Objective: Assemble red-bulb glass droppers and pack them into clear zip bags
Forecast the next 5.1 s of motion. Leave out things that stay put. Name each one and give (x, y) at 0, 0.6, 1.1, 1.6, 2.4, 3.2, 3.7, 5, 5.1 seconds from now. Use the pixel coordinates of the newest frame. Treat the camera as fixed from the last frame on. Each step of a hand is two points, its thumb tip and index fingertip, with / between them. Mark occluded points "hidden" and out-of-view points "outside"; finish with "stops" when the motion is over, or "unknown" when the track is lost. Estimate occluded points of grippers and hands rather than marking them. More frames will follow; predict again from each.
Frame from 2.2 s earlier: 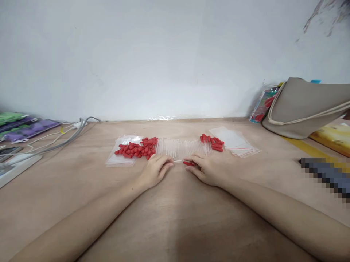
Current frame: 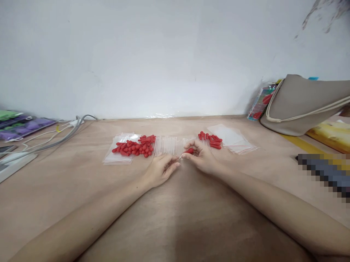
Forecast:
red rubber bulb: (189, 151) (192, 143) (195, 136) stops
clear glass dropper tube: (179, 158) (197, 145) (198, 146) (198, 146) (198, 146) (198, 146) (198, 146) hidden hidden
red rubber bulb: hidden hidden hidden (214, 136) (191, 137) (187, 160) (188, 160) (188, 156) (189, 150)
clear glass dropper tube: hidden hidden hidden hidden (168, 154) (176, 161) (177, 161) (178, 160) (179, 155)
left hand: (178, 164)/(179, 160) (178, 164)/(174, 166) (183, 146)/(178, 147) (187, 143)/(181, 144) (165, 157)/(169, 153) (172, 163)/(178, 159) (170, 164)/(180, 159) (175, 165)/(181, 157) (176, 165)/(179, 153)
right hand: (183, 154)/(185, 149) (193, 134)/(195, 134) (214, 136)/(218, 138) (212, 137)/(216, 138) (188, 138)/(187, 136) (187, 163)/(185, 162) (186, 164)/(184, 164) (182, 160)/(183, 156) (183, 152)/(185, 148)

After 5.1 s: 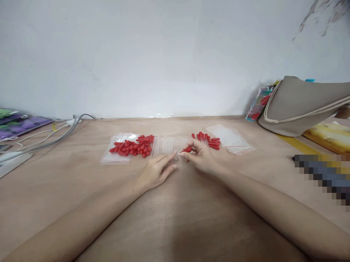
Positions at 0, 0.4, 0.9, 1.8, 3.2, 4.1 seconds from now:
red rubber bulb: (187, 150) (201, 123) (196, 132) hidden hidden hidden
clear glass dropper tube: (177, 156) (197, 140) (199, 145) hidden hidden hidden
red rubber bulb: hidden hidden hidden (214, 139) (189, 157) (187, 163)
clear glass dropper tube: hidden hidden hidden hidden (171, 158) (176, 164)
left hand: (174, 165)/(178, 153) (173, 164)/(176, 159) (173, 165)/(175, 162) (181, 145)/(178, 144) (167, 162)/(170, 162) (170, 166)/(173, 172)
right hand: (181, 152)/(183, 148) (198, 126)/(197, 125) (194, 133)/(193, 132) (215, 140)/(214, 138) (189, 159)/(185, 158) (187, 164)/(183, 166)

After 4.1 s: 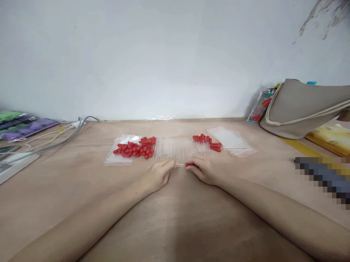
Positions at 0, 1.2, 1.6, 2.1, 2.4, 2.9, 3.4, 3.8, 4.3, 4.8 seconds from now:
red rubber bulb: (189, 164) (190, 163) (205, 135) (202, 133) hidden hidden hidden hidden hidden hidden
clear glass dropper tube: (178, 165) (179, 166) (196, 148) (201, 146) hidden hidden hidden hidden hidden hidden
red rubber bulb: hidden hidden hidden hidden (216, 145) (216, 144) (215, 132) (194, 162) (190, 167) (191, 170)
clear glass dropper tube: hidden hidden hidden hidden hidden hidden (184, 141) (177, 165) (179, 167) (180, 170)
left hand: (172, 168)/(175, 173) (178, 168)/(180, 170) (179, 168)/(182, 158) (178, 169)/(181, 166) (182, 158)/(179, 155) (187, 148)/(182, 148) (187, 144)/(183, 146) (172, 165)/(174, 166) (171, 169)/(181, 165) (170, 170)/(183, 167)
right hand: (188, 166)/(185, 168) (186, 167)/(183, 164) (201, 131)/(201, 128) (201, 132)/(201, 131) (214, 145)/(216, 144) (215, 147)/(217, 146) (210, 136)/(210, 135) (193, 164)/(190, 163) (190, 171)/(185, 169) (190, 173)/(188, 173)

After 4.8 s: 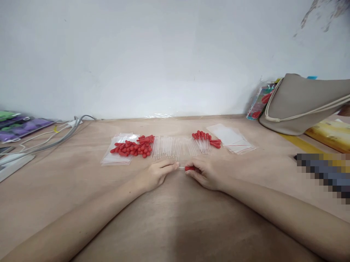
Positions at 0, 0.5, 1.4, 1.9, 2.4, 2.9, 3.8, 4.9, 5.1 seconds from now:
red rubber bulb: (189, 168) (191, 167) (190, 161) (207, 117) (208, 136) hidden hidden hidden hidden
clear glass dropper tube: (178, 168) (179, 167) (180, 165) (207, 135) (208, 146) hidden hidden hidden hidden
red rubber bulb: hidden hidden hidden hidden hidden (217, 139) (212, 125) (190, 161) (190, 163)
clear glass dropper tube: hidden hidden hidden hidden hidden hidden (182, 136) (177, 161) (177, 163)
left hand: (169, 169)/(181, 166) (170, 170)/(182, 165) (176, 171)/(182, 161) (173, 170)/(177, 157) (174, 165)/(176, 161) (187, 144)/(182, 143) (183, 139)/(177, 141) (166, 165)/(178, 159) (169, 166)/(178, 160)
right hand: (189, 171)/(187, 172) (187, 170)/(187, 170) (186, 167)/(183, 165) (204, 121)/(205, 115) (209, 131)/(210, 131) (217, 141)/(216, 141) (209, 128)/(205, 128) (189, 164)/(184, 163) (188, 165)/(185, 166)

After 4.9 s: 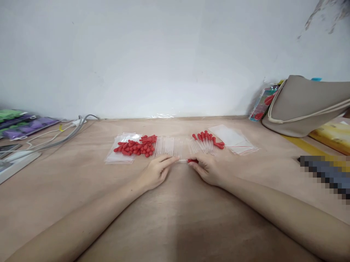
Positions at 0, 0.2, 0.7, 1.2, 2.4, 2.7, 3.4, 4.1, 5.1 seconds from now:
red rubber bulb: (192, 161) (192, 163) (192, 167) (190, 166) (203, 132) hidden hidden hidden hidden
clear glass dropper tube: (180, 161) (180, 163) (180, 166) (179, 166) (206, 145) hidden hidden hidden hidden
red rubber bulb: hidden hidden hidden hidden hidden (218, 143) (216, 142) (193, 152) (190, 161)
left hand: (169, 164)/(180, 159) (172, 165)/(181, 160) (172, 169)/(183, 164) (175, 169)/(182, 165) (173, 164)/(176, 156) (184, 150)/(180, 149) (190, 144)/(184, 143) (165, 158)/(173, 155) (170, 165)/(181, 161)
right hand: (191, 163)/(187, 163) (190, 165)/(188, 166) (189, 169)/(188, 169) (186, 168)/(185, 169) (199, 133)/(202, 130) (213, 135)/(217, 136) (210, 137)/(216, 141) (192, 155)/(197, 153) (188, 165)/(185, 164)

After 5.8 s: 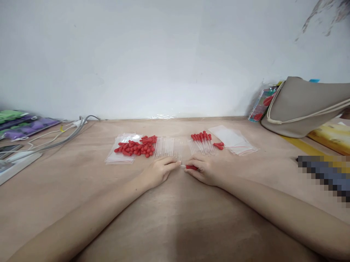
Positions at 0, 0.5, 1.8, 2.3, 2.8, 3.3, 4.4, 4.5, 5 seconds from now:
red rubber bulb: (220, 144) (220, 144) (220, 144) (220, 143) (221, 138) (188, 153) (188, 162) (188, 162) (192, 160)
clear glass dropper tube: hidden hidden hidden hidden (181, 137) (168, 157) (177, 162) stops
left hand: (173, 166)/(183, 164) (174, 166)/(183, 163) (180, 152)/(178, 152) (189, 146)/(182, 147) (183, 139)/(179, 142) (166, 159)/(167, 159) (175, 164)/(178, 166) (176, 164)/(178, 166) (174, 164)/(177, 162)
right hand: (188, 169)/(185, 169) (185, 166)/(183, 166) (219, 143)/(219, 144) (221, 144)/(220, 145) (221, 140)/(220, 138) (190, 155)/(187, 152) (186, 164)/(185, 165) (186, 165)/(185, 165) (189, 163)/(188, 163)

